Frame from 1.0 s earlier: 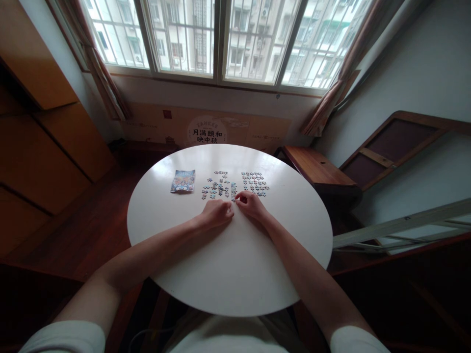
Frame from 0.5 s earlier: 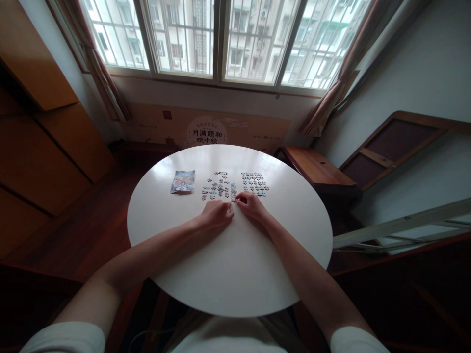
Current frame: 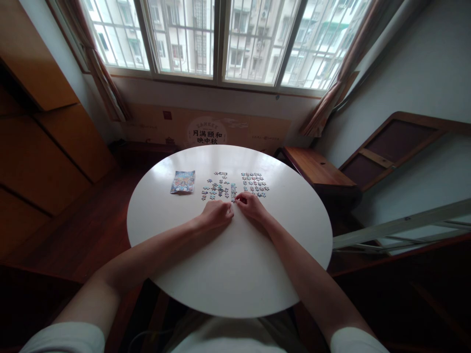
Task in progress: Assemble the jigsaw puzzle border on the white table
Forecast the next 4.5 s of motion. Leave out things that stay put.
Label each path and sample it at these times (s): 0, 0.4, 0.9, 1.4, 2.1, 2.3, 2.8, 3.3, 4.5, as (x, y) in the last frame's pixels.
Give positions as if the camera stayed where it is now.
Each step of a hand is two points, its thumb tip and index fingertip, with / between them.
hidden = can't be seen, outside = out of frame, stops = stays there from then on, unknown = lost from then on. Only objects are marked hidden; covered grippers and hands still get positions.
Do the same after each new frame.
small blue jigsaw piece: (227, 190) (227, 190) (227, 190) (227, 189) (227, 186) (234, 187) (234, 200) stops
right hand: (238, 201)/(235, 202) (238, 200)/(235, 200) (229, 189)/(229, 189) (226, 191)/(228, 191) (226, 186)/(229, 185) (231, 188)/(235, 187) (235, 202)/(233, 200) (235, 203)/(230, 204) (239, 204)/(237, 205)

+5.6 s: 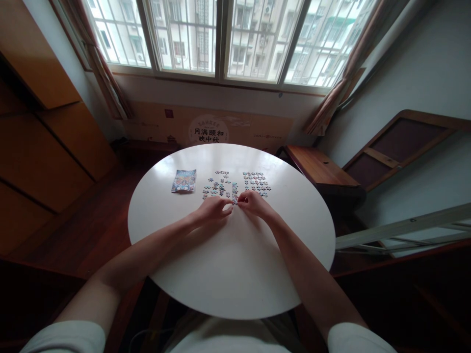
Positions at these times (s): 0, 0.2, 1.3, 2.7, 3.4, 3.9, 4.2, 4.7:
left hand: (232, 208)/(234, 203) (232, 208)/(233, 206) (231, 209)/(234, 204) (232, 211)/(225, 213) (232, 211)/(225, 213) (231, 210)/(225, 213) (231, 210)/(225, 213) (220, 189)/(219, 187)
right hand: (240, 203)/(237, 205) (239, 203)/(237, 205) (237, 203)/(235, 204) (239, 200)/(236, 202) (238, 199)/(234, 199) (238, 199)/(234, 199) (238, 198)/(233, 198) (236, 198)/(234, 194)

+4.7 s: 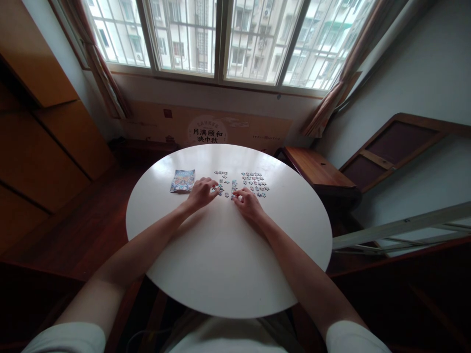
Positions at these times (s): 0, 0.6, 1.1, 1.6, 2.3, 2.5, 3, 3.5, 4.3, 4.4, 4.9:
small blue jigsaw piece: hidden hidden (205, 181) (203, 182) (202, 183) (202, 183) (203, 183) (215, 183) (230, 198) (233, 200) (233, 201)
left hand: (218, 190)/(218, 188) (215, 185)/(210, 191) (201, 183)/(206, 184) (201, 184)/(203, 184) (201, 184)/(201, 183) (202, 184)/(200, 184) (202, 185)/(202, 183) (213, 183)/(214, 184) (228, 200)/(231, 199) (229, 202)/(231, 199) (230, 205)/(231, 204)

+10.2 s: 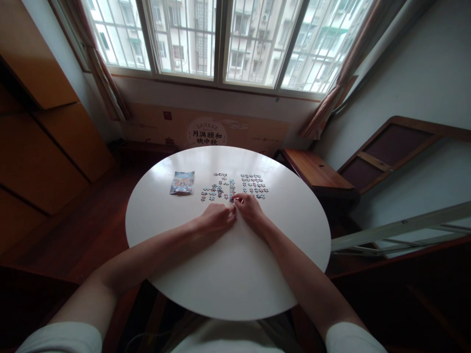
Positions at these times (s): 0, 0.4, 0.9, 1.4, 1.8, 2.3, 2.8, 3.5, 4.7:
left hand: (233, 215)/(231, 213) (233, 215)/(233, 213) (233, 215)/(233, 212) (233, 215)/(233, 212) (233, 215)/(233, 212) (233, 215)/(233, 212) (233, 215)/(234, 211) (212, 190)/(210, 189) (203, 194)/(201, 193)

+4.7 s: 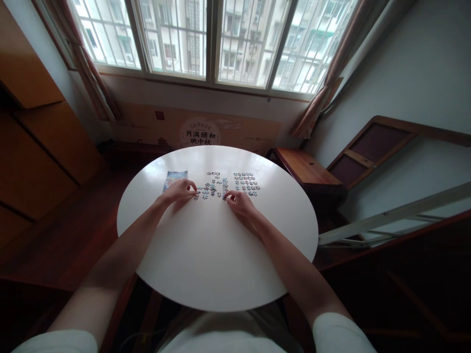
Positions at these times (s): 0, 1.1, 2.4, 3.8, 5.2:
small blue jigsaw piece: (196, 191) (196, 192) (223, 197) stops
left hand: (196, 193)/(195, 192) (196, 195)/(193, 193) (221, 201)/(224, 197) (222, 206)/(223, 206) (222, 206)/(225, 201)

